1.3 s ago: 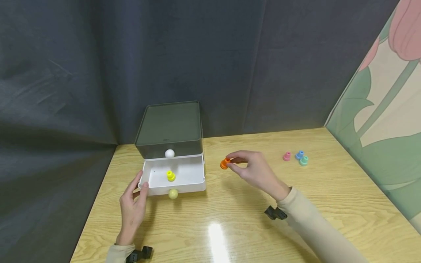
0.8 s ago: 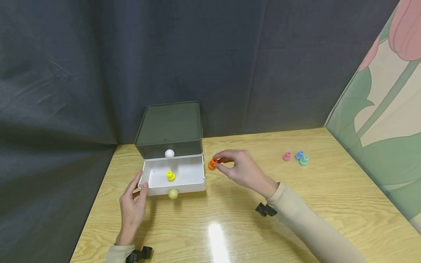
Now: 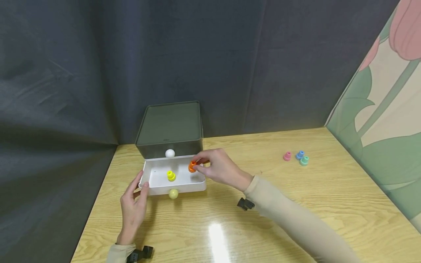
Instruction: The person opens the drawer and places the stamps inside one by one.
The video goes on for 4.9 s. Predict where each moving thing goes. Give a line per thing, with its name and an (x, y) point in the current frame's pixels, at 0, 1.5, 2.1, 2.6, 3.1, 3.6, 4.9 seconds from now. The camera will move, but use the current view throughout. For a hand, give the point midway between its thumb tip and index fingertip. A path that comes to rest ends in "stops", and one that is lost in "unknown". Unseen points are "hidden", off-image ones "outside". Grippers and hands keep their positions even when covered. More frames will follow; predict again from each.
orange stamp: (193, 167) (180, 175) stops
right hand: (197, 166) (183, 174) (183, 175) (188, 168) (197, 164) (207, 163) (234, 164)

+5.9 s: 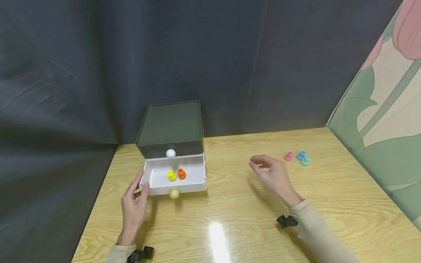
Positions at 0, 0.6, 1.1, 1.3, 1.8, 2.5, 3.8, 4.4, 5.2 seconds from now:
teal stamp: (306, 161) (306, 161) (306, 161) (306, 161) (305, 160) (305, 160) (305, 160) (301, 159) (291, 159)
right hand: (256, 162) (267, 163) (279, 162) (284, 162) (300, 159) (313, 157) (312, 157) (308, 156) (299, 156)

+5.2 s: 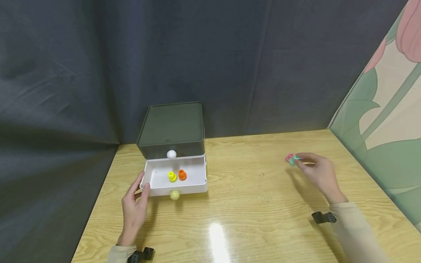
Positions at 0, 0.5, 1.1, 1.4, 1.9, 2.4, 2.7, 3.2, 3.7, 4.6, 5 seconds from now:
teal stamp: (293, 161) (284, 162) (268, 165) (261, 165) (252, 166) (238, 163) (229, 163) (211, 163) (197, 166) (189, 173) (190, 174)
right hand: (300, 158) (290, 160) (275, 163) (268, 163) (259, 164) (246, 162) (235, 162) (216, 163) (202, 165) (193, 172) (193, 174)

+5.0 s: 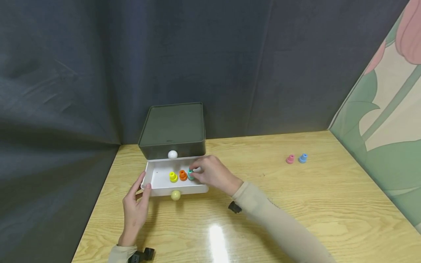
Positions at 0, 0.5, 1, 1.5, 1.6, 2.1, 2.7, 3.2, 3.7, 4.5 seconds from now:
orange stamp: (183, 175) (183, 175) (183, 175) (183, 175) (183, 175) (183, 175) (183, 175) (183, 175) (183, 175) (184, 167)
teal stamp: (191, 175) (191, 175) (192, 174) (192, 174) (192, 174) (192, 174) (192, 174) (192, 174) (192, 174) (192, 165)
left hand: (151, 178) (152, 178) (152, 178) (152, 178) (152, 178) (152, 182) (169, 192) (179, 197) (181, 196) (181, 186)
right hand: (194, 174) (194, 174) (197, 168) (213, 159) (217, 158) (237, 158) (260, 161) (268, 164) (274, 164) (274, 169)

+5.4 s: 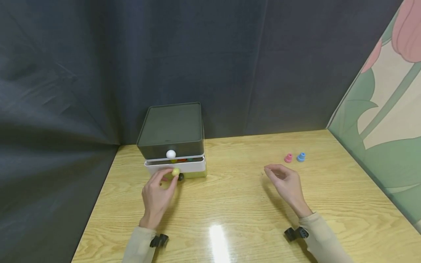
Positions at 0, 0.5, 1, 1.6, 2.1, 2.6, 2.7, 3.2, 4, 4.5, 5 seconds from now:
yellow-green drawer with dark knob: (180, 175) (180, 175) (180, 175) (180, 174) (180, 175) (180, 180) (180, 181) (180, 185) stops
left hand: (180, 174) (181, 170) (180, 174) (185, 177) (186, 179) (186, 189) (186, 191) (186, 201) (160, 183) (156, 184) (157, 182)
right hand: (271, 169) (271, 170) (271, 170) (271, 170) (272, 171) (272, 171) (272, 171) (272, 172) (289, 159) (298, 151) (293, 153)

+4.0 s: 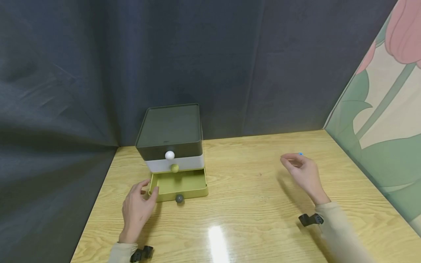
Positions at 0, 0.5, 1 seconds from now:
right hand: (287, 159) (295, 151) (290, 153)

